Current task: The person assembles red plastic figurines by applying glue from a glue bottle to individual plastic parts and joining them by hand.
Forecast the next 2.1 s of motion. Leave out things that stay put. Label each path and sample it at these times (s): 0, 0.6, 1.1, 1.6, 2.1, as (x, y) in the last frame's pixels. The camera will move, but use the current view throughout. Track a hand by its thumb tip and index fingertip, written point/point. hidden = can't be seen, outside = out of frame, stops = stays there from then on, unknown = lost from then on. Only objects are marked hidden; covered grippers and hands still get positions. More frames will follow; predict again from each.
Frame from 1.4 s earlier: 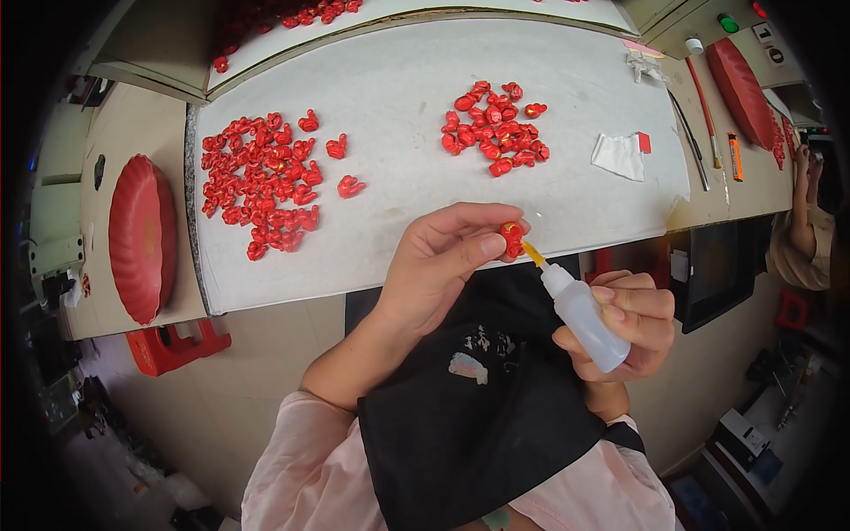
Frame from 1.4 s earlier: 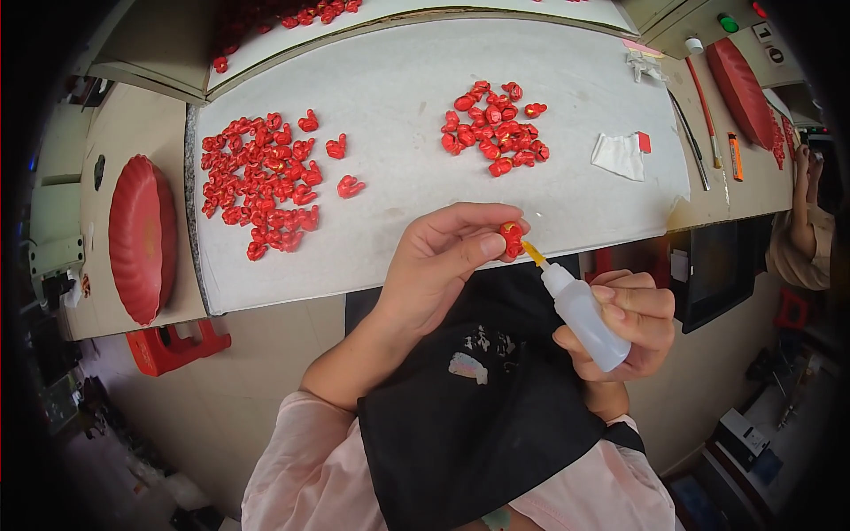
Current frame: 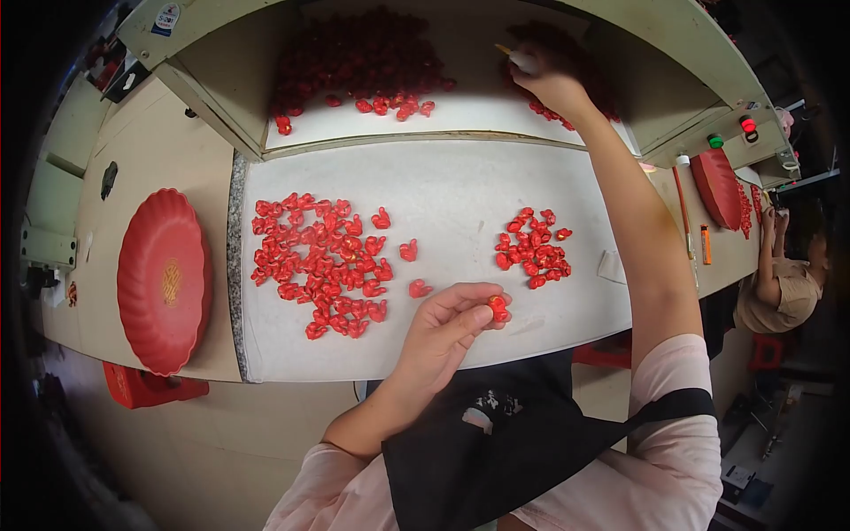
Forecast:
translucent glue bottle with yellow nozzle: (527, 60) (620, 295) (599, 352) (595, 361) (599, 360)
red plastic figurine body: (498, 309) (529, 320) (546, 331) (548, 335) (552, 339)
small red plastic part: hidden (570, 290) (561, 332) (555, 334) (559, 340)
left hand: (480, 313)/(494, 289) (517, 324)/(527, 301) (537, 341)/(541, 317) (539, 344)/(546, 319) (541, 348)/(549, 326)
right hand: (511, 70)/(512, 57) (580, 296)/(577, 283) (562, 340)/(570, 328) (560, 341)/(569, 328) (560, 348)/(570, 335)

